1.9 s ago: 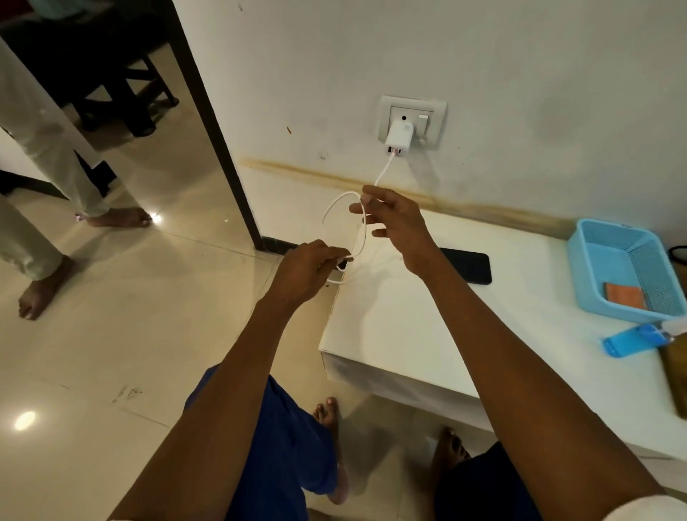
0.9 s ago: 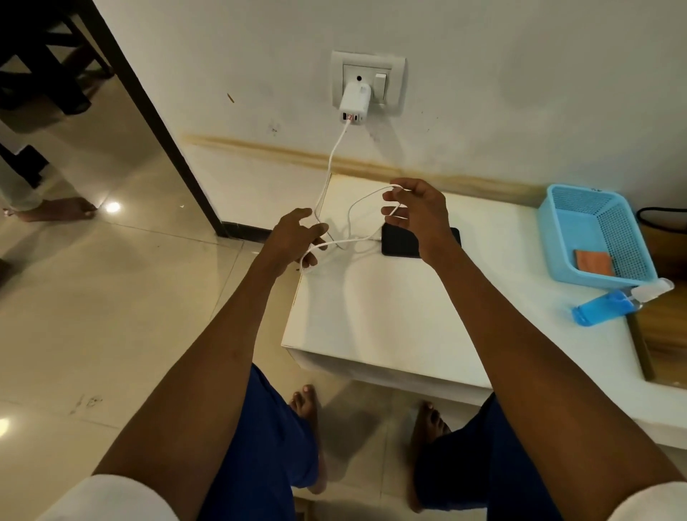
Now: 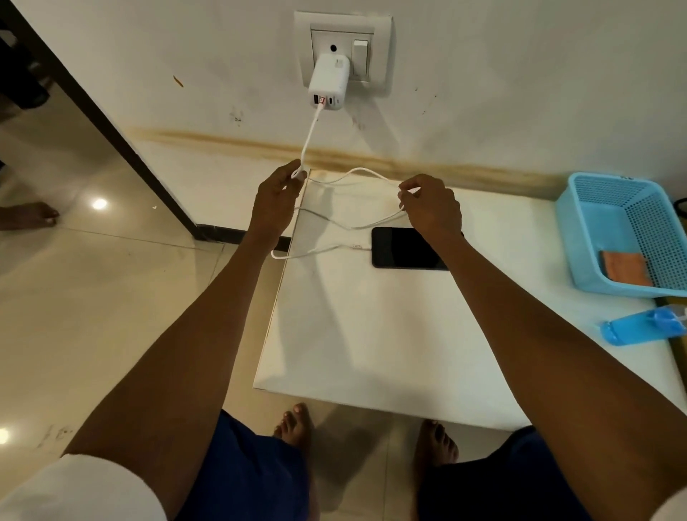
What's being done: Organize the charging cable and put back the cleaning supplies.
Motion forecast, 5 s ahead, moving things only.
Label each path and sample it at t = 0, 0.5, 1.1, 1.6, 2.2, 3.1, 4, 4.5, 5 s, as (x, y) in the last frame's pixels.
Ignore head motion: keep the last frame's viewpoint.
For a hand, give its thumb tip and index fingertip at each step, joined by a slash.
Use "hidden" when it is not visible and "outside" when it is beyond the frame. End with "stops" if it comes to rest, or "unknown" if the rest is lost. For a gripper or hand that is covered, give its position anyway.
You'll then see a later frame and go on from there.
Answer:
white charging cable: (343, 177) (350, 188) (354, 189) (363, 199) (368, 198) (379, 196) (380, 189) (380, 187) (376, 183)
left hand: (302, 174)/(303, 166) (301, 195)/(300, 185) (306, 216)/(295, 197) (315, 221)/(291, 203) (320, 233)/(304, 208) (344, 208)/(330, 184) (348, 193)/(348, 182) (290, 118)/(315, 133) (321, 110)/(333, 133)
right hand: (405, 191)/(402, 189) (429, 199)/(423, 191) (423, 215)/(430, 192) (423, 260)/(455, 221) (429, 262)/(464, 225) (454, 213)/(454, 201) (458, 212)/(452, 208) (424, 225)/(420, 213) (369, 232)/(372, 207)

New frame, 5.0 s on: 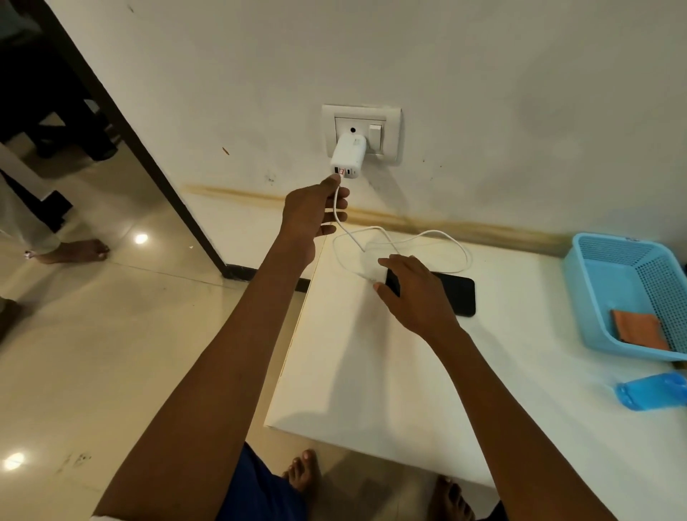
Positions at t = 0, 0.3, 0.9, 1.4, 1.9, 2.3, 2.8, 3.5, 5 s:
white charging cable: (386, 238) (387, 238) (387, 237) (389, 239) (389, 239) (388, 238) (389, 238) (390, 237) (403, 243)
left hand: (339, 180)/(348, 198) (339, 177)/(347, 195) (326, 167)/(345, 194) (339, 154)/(347, 181) (338, 153)/(347, 183) (330, 183)/(347, 202) (334, 188)/(345, 200) (337, 185)/(350, 198) (373, 302)/(351, 263)
right hand: (379, 282)/(383, 259) (379, 279)/(383, 258) (384, 274)/(386, 257) (383, 272)/(384, 258) (384, 275)/(385, 261) (401, 256)/(403, 240) (397, 265)/(398, 245) (395, 265)/(397, 247) (451, 317)/(482, 273)

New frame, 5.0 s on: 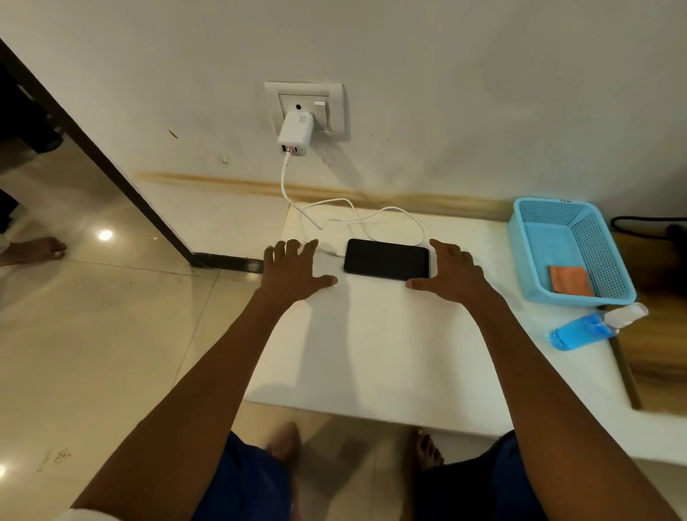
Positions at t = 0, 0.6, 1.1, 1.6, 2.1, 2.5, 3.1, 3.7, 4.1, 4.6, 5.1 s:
white charging cable: (357, 219) (357, 219) (357, 219) (357, 219) (357, 219) (356, 218) (354, 216) (350, 210) (349, 202) (351, 204) (356, 207)
left hand: (334, 276)/(311, 240) (344, 269)/(333, 238) (337, 267)/(322, 238) (338, 263)/(324, 237) (317, 251)/(318, 237) (317, 242)/(320, 242) (316, 237)/(309, 225) (323, 219)/(326, 220) (312, 213)/(312, 212) (311, 205)/(304, 238) (319, 220)/(303, 245)
right hand: (407, 284)/(435, 241) (407, 279)/(426, 242) (405, 276)/(425, 240) (404, 270)/(424, 237) (403, 272)/(422, 237) (402, 272)/(420, 237) (400, 272)/(426, 235) (410, 239)/(406, 239) (408, 234)/(411, 218) (415, 233)/(419, 221) (412, 238)/(414, 224)

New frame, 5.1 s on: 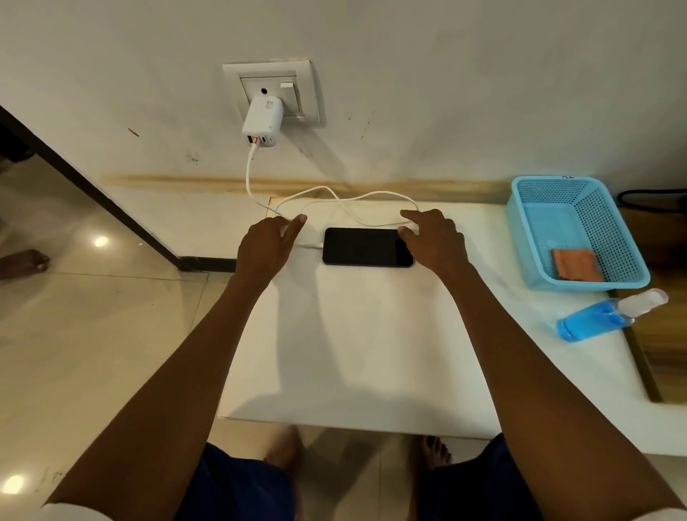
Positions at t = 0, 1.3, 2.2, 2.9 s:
blue spray bottle: (606, 317) (606, 317) (634, 278) (606, 196)
left hand: (299, 216)/(285, 244) (526, 338)/(512, 306) (541, 310)/(530, 273) (560, 312)/(552, 259)
right hand: (403, 229)/(404, 214) (649, 335)/(675, 339) (650, 259)/(651, 253) (605, 187)/(621, 183)

